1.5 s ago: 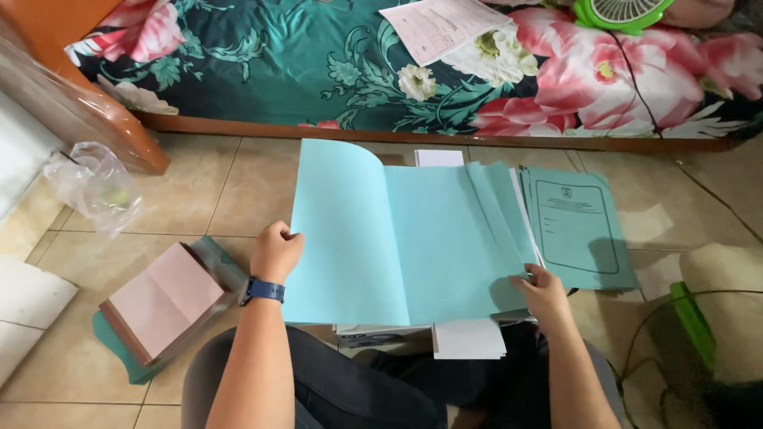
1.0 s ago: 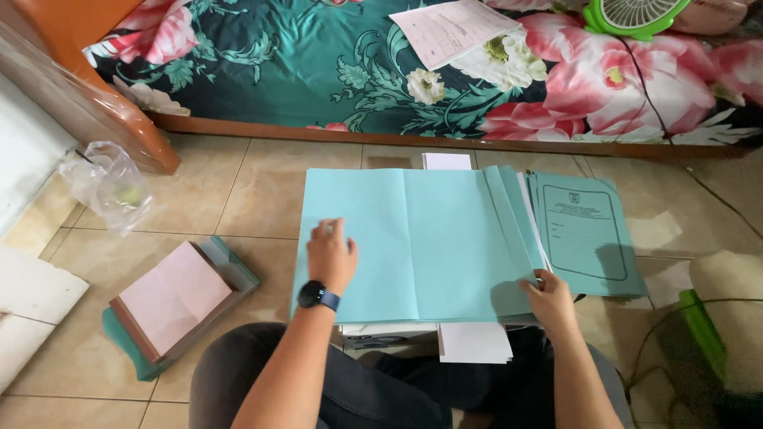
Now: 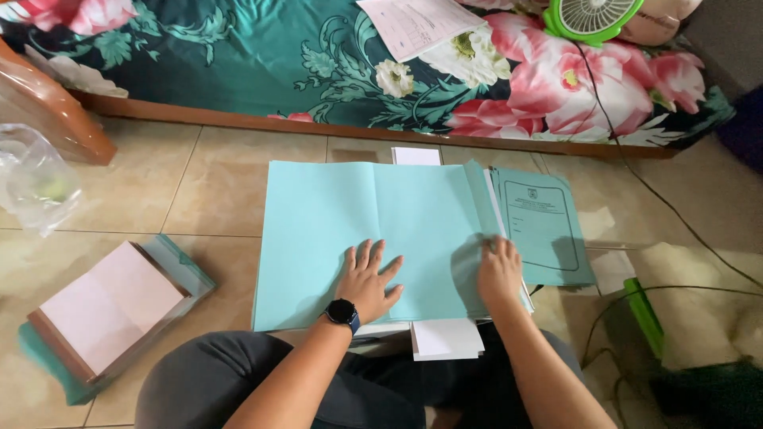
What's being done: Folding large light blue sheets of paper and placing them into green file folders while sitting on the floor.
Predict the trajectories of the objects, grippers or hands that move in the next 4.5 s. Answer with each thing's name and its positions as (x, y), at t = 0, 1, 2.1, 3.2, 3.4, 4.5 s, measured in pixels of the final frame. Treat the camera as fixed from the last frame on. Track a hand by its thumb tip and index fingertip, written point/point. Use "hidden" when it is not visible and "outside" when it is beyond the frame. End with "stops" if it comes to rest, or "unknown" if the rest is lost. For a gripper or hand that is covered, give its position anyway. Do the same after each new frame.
light blue-green paper folder: (378, 241) (382, 247) (383, 249) (326, 253) stops
light blue-green paper folder: (540, 226) (540, 226) (540, 226) (534, 223) (534, 222) (400, 232)
left hand: (401, 286)/(400, 258) (399, 282)/(397, 253) (399, 282)/(391, 253) (487, 261)/(471, 228) (488, 261)/(471, 228) (348, 273)/(343, 243)
right hand: (486, 261)/(485, 244) (459, 271)/(470, 242) (434, 231)/(453, 207) (497, 263)/(515, 252) (504, 260)/(517, 252) (471, 260)/(479, 254)

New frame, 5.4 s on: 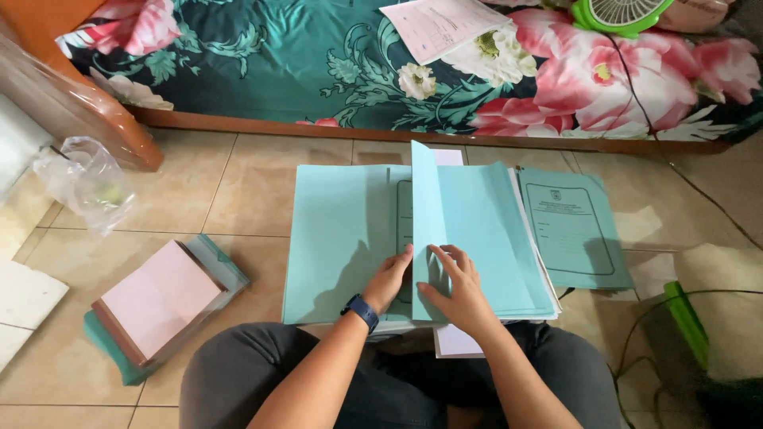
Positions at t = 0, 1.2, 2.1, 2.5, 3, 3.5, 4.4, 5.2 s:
light blue-green paper folder: (426, 232) (410, 243) (400, 240) (400, 239) (400, 237) (400, 239) (397, 241) (397, 246)
left hand: (411, 247)/(410, 263) (389, 259)/(384, 234) (412, 279)/(408, 250) (412, 280)/(408, 250) (412, 278)/(409, 250) (410, 278)/(406, 250) (406, 277)/(403, 252) (504, 264)/(503, 242)
right hand: (418, 288)/(428, 246) (523, 263)/(529, 255) (505, 273)/(518, 257) (503, 271)/(516, 258) (498, 254)/(516, 240) (522, 242)/(514, 224) (462, 203)/(473, 181) (494, 298)/(497, 270)

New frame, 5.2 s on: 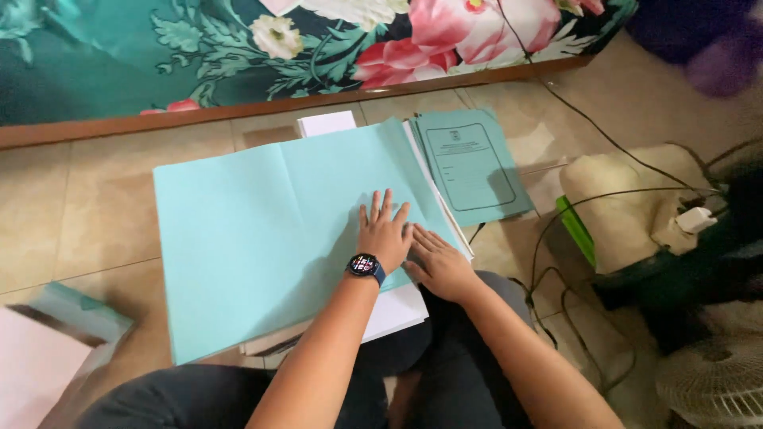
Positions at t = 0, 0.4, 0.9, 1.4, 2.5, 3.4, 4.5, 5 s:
light blue-green paper folder: (470, 167) (464, 166) (467, 160) (383, 179) (307, 219) (312, 233) (295, 229) (297, 227)
left hand: (409, 227)/(406, 204) (409, 233)/(402, 206) (411, 230)/(404, 203) (354, 200)/(341, 198) (313, 250)/(315, 251) (232, 257)/(237, 254) (309, 276)/(303, 245) (309, 275)/(303, 245)
right hand: (406, 266)/(404, 235) (453, 219)/(460, 202) (472, 197)/(472, 191) (373, 259)/(354, 236) (331, 295)/(318, 250) (404, 253)/(407, 234) (406, 242)/(423, 227) (395, 232)/(415, 207)

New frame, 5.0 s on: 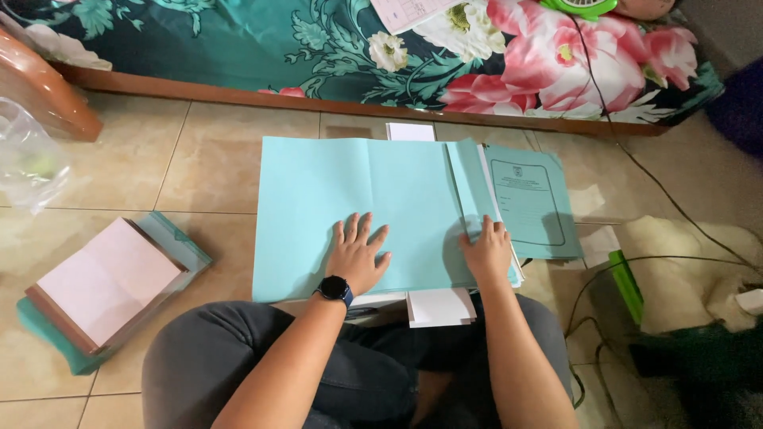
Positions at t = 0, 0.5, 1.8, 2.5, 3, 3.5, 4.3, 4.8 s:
light blue-green paper folder: (372, 214) (375, 212) (375, 216) (359, 224) stops
light blue-green paper folder: (527, 203) (527, 203) (527, 203) (526, 197) (526, 198) (489, 182) (400, 209) (401, 206)
left hand: (389, 253)/(386, 228) (389, 252)/(386, 226) (387, 250)/(383, 226) (479, 252)/(467, 221) (480, 254)/(467, 224) (432, 214)/(429, 210) (338, 240)/(339, 220) (340, 237)/(338, 217)
right hand: (463, 238)/(486, 220) (497, 231)/(489, 201) (472, 277)/(471, 244) (490, 240)/(509, 230) (514, 235)/(514, 231) (442, 252)/(432, 229) (511, 226)/(484, 212) (512, 224)/(485, 209)

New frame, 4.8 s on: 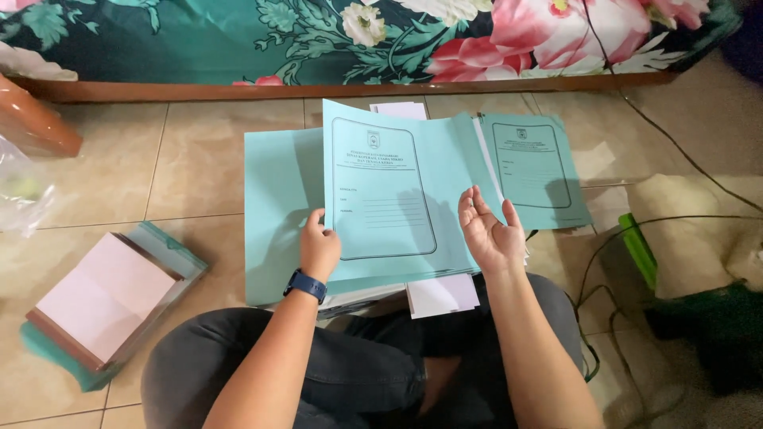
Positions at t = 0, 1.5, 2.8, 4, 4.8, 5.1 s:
light blue-green paper folder: (387, 193) (382, 209) (362, 204) (367, 200) (363, 208) (361, 206)
left hand: (326, 230)/(323, 210) (383, 228)/(382, 226) (374, 241)/(371, 215) (371, 240)/(370, 214) (373, 238)/(370, 215) (379, 238)/(374, 214)
right hand: (507, 201)/(477, 188) (387, 264)/(395, 224) (467, 231)/(485, 205) (491, 222)/(509, 203) (423, 138)/(440, 119) (455, 240)/(463, 208)

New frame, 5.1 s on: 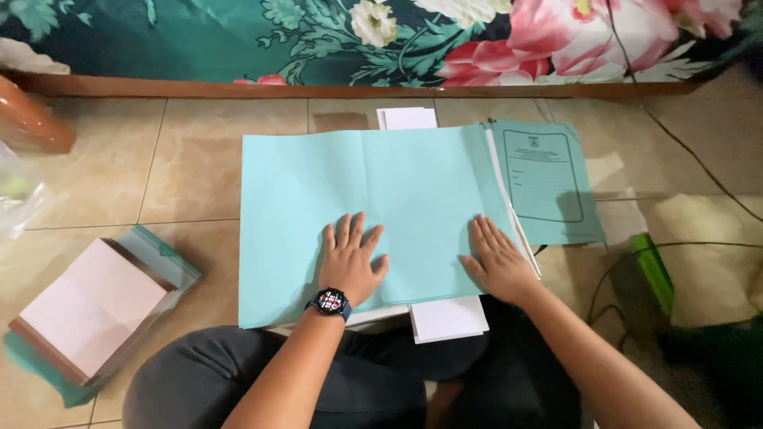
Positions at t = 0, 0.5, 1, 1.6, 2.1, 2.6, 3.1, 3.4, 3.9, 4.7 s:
light blue-green paper folder: (542, 178) (542, 178) (539, 174) (540, 175) (502, 153) (401, 224) (410, 231) (389, 224) (397, 229) (370, 219)
left hand: (385, 256)/(380, 229) (512, 233)/(507, 210) (512, 241)/(499, 206) (506, 237)/(496, 204) (444, 174)/(473, 180) (372, 248)/(343, 223) (362, 245)/(342, 207) (393, 238)/(394, 237) (341, 233)/(345, 234) (380, 256)/(369, 224)
right hand: (465, 258)/(474, 223) (516, 267)/(496, 263) (497, 225)/(517, 209) (525, 211)/(524, 213) (492, 240)/(483, 224) (460, 268)/(454, 252) (473, 265)/(481, 241) (403, 305)/(404, 259) (473, 268)/(479, 253) (495, 257)/(496, 250)

